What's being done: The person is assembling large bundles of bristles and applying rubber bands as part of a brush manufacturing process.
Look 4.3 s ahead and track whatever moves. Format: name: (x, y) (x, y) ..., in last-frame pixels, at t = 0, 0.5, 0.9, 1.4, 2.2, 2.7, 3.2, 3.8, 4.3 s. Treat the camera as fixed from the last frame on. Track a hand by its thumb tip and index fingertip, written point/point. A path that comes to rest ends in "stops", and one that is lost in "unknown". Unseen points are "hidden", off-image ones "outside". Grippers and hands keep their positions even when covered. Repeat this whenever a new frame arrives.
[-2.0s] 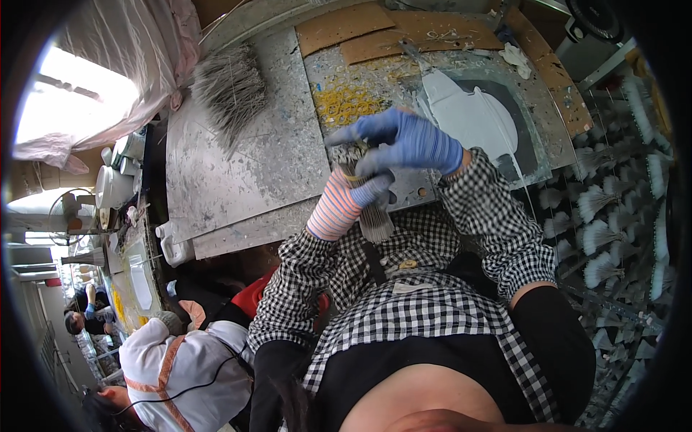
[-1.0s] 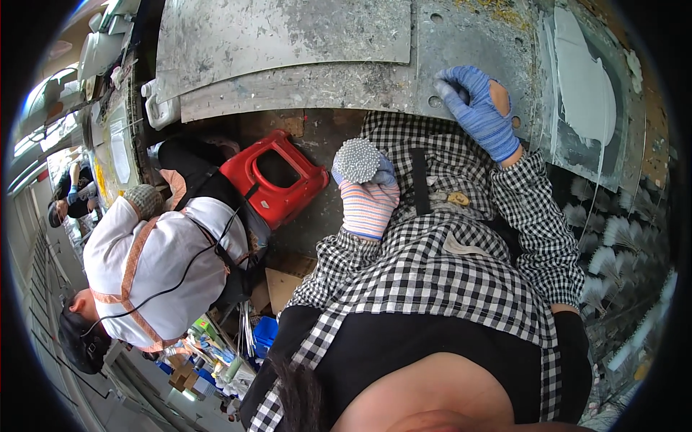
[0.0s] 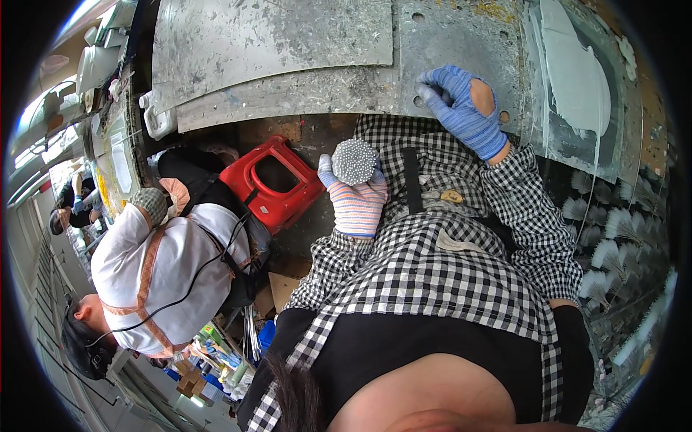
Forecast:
rubber-banded gray bristle bundle: (355, 162) (350, 164) (393, 103) outside outside (490, 8) (539, 31) hidden hidden
left hand: (329, 153)/(346, 149) (320, 152)/(344, 146) (398, 93)/(401, 60) (516, 19)/outside outside outside (577, 12)/outside (595, 75)/(620, 68) (582, 79)/(609, 80)
right hand: (424, 91)/(424, 81) (423, 91)/(425, 81) (425, 40)/outside unknown

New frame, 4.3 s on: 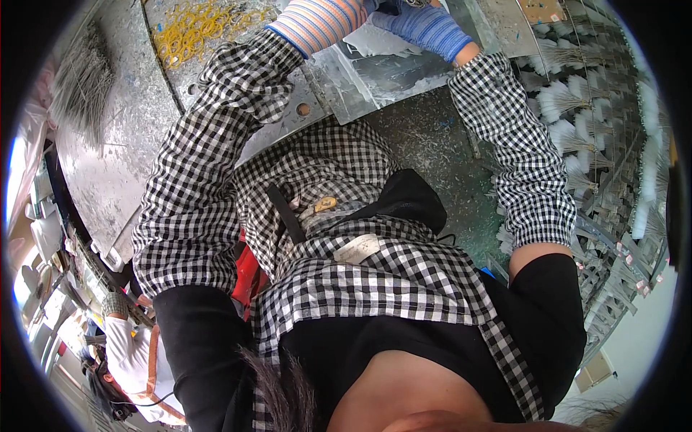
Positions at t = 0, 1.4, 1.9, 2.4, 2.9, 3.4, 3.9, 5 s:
left hand: outside (90, 46)/(95, 23) unknown

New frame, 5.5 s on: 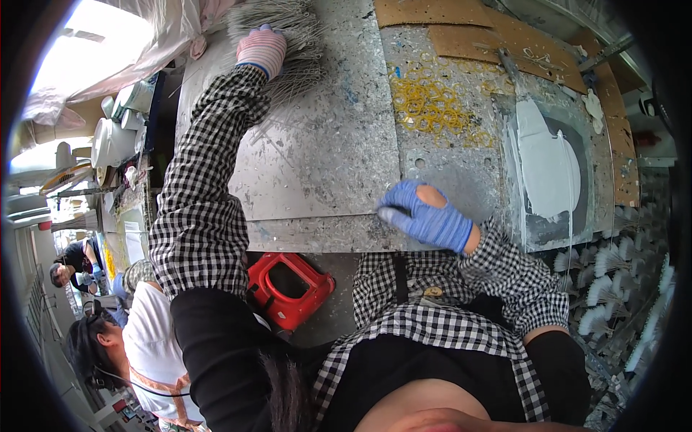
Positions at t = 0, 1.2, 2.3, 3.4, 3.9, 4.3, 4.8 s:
unbound gray bristle bundle: (279, 45) (300, 151) (301, 169) (296, 197) (291, 226) (300, 210) (437, 190)
left hand: (274, 65)/(271, 33) (290, 158)/(294, 133) (289, 172)/(299, 152) (288, 200)/(294, 179) (289, 226)/(289, 203) (323, 216)/(318, 189) (444, 206)/(451, 171)
right hand: (386, 213)/(384, 206) (451, 126)/(445, 122) (296, 136)/(294, 108) (318, 148)/(294, 152) (291, 120)/(295, 112) (307, 143)/(293, 97) (416, 208)/(411, 185)

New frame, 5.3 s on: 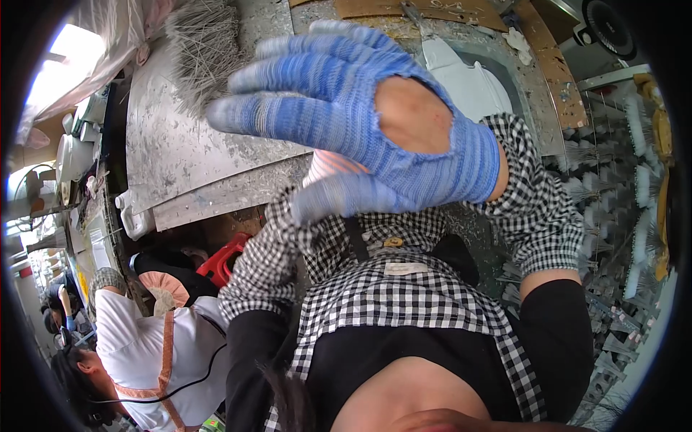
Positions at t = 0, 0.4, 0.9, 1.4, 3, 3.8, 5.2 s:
unbound gray bristle bundle: (350, 130) (343, 137) (380, 177) (373, 172) (419, 161) (375, 199) hidden
left hand: (372, 122)/(380, 102) (392, 138)/(367, 108) (364, 155)/(365, 134) (379, 203)/(374, 175) (329, 215)/(321, 207) (393, 243)/(389, 220) (350, 119)/(369, 111)
right hand: (311, 189)/(267, 128) (357, 173)/(355, 104) (369, 160)/(364, 131) (375, 212)/(367, 179) (395, 208)/(390, 184) (378, 231)/(375, 230) (298, 192)/(258, 132)

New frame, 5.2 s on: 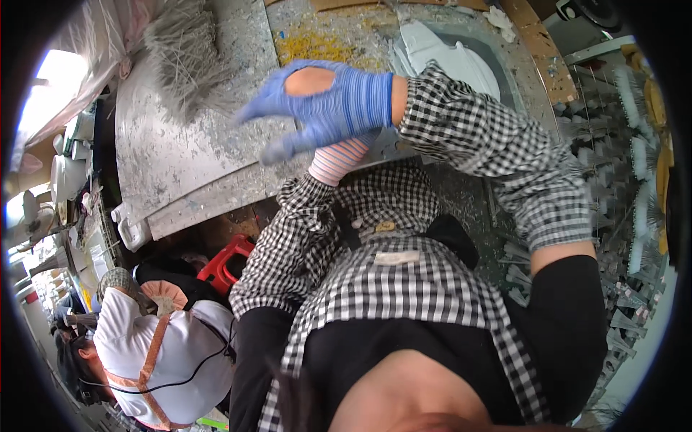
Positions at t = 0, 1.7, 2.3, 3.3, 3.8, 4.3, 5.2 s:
unbound gray bristle bundle: hidden (377, 177) (423, 206) (373, 183) (376, 201) (388, 192) hidden
left hand: (331, 109)/(350, 98) (293, 226)/(276, 206) (341, 208)/(340, 200) (380, 210)/(385, 184) (391, 215)/(396, 178) (422, 216)/(430, 151) (374, 126)/(367, 98)
right hand: (271, 190)/(228, 133) (376, 211)/(374, 212) (378, 214)/(379, 205) (380, 227)/(374, 224) (376, 234)/(370, 212) (364, 205)/(343, 163) (283, 167)/(252, 104)

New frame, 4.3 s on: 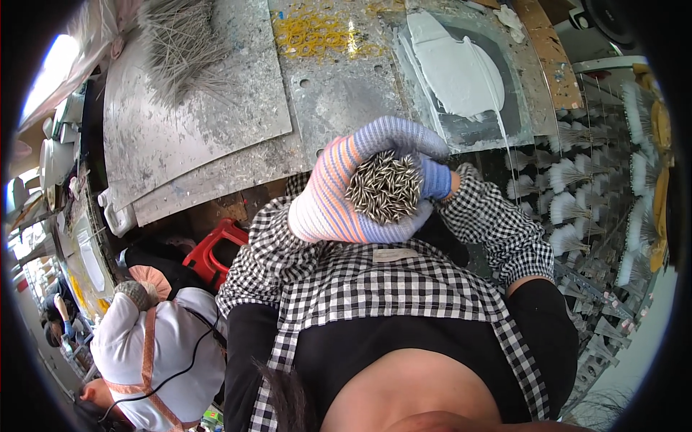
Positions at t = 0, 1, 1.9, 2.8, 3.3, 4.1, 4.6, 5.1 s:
unbound gray bristle bundle: (385, 187) hidden (371, 72) (393, 99) (404, 112) hidden hidden hidden
left hand: (421, 217)/(437, 150) (374, 117)/(370, 86) (409, 76)/(398, 61) (431, 99)/(433, 59) (415, 106)/(399, 87) (498, 94)/(496, 80) (509, 83)/(502, 70) (502, 79)/(499, 69)
right hand: (357, 198)/(338, 152) (276, 153)/(248, 83) (346, 106)/(347, 78) (356, 110)/(352, 87) (362, 139)/(359, 100) (419, 91)/(421, 71) (435, 77)/(449, 45) (445, 81)/(447, 55)

